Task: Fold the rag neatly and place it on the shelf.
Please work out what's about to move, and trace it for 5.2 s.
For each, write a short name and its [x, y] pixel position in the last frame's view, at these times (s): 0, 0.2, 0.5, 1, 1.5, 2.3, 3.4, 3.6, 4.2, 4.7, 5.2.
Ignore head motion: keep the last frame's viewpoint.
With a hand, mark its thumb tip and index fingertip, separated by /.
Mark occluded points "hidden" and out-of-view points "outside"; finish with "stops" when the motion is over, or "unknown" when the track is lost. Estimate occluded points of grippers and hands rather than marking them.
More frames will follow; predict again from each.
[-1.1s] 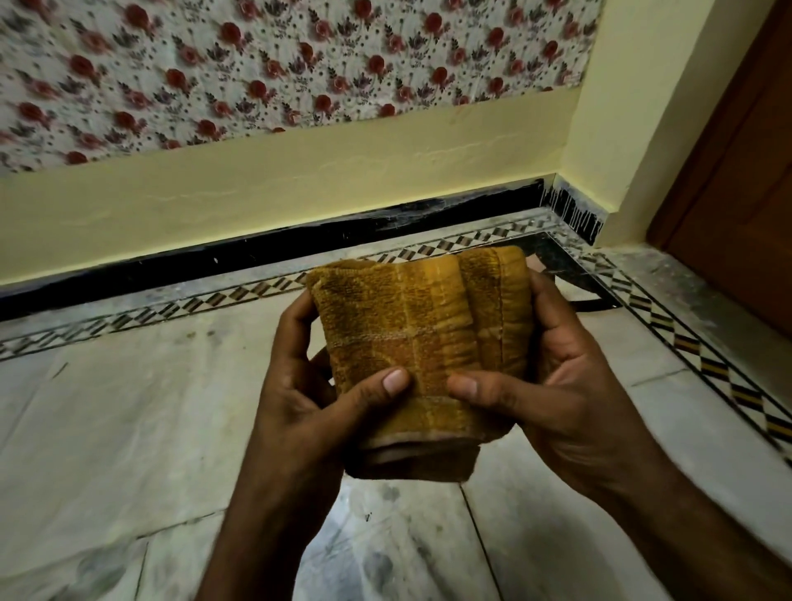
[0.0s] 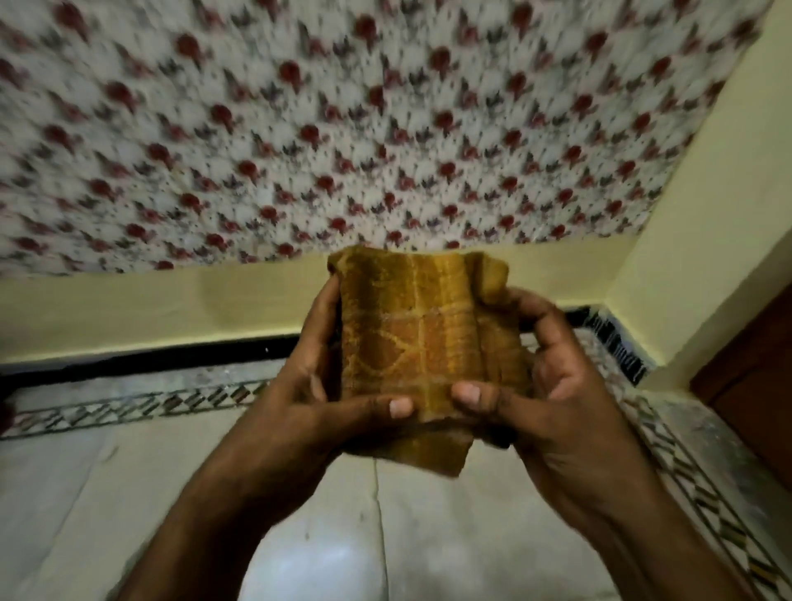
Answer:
folded mustard-yellow rag: [424, 351] [465, 102] hidden hidden hidden hidden hidden hidden hidden hidden hidden
left hand: [405, 412]/[357, 259] [418, 258]/outside unknown
right hand: [463, 402]/[486, 296] [554, 222]/outside unknown

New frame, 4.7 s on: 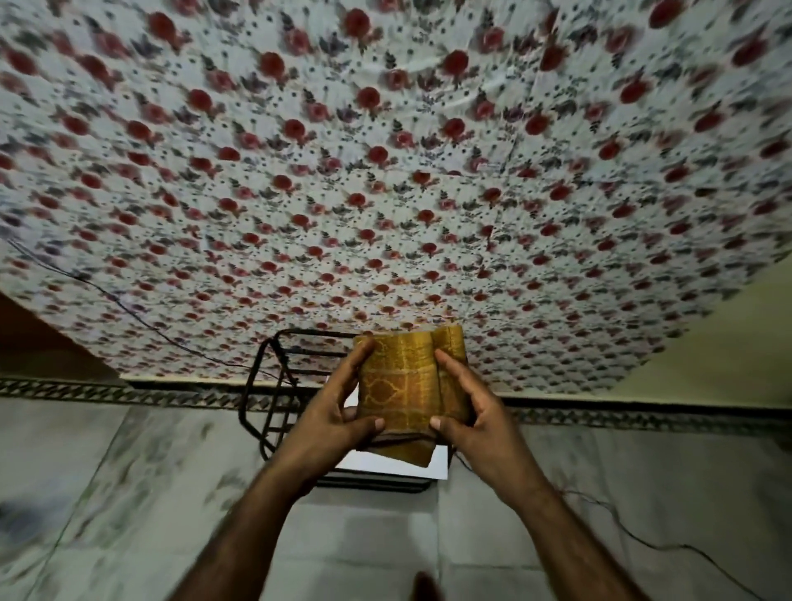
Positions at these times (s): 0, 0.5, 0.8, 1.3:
folded mustard-yellow rag: [410, 389] [409, 387] [412, 417] [414, 418]
left hand: [379, 423]/[374, 341] [393, 407]/[389, 358] [401, 424]/[393, 390] [408, 436]/[401, 410]
right hand: [433, 421]/[434, 352] [423, 407]/[425, 369] [426, 433]/[425, 399] [404, 437]/[427, 403]

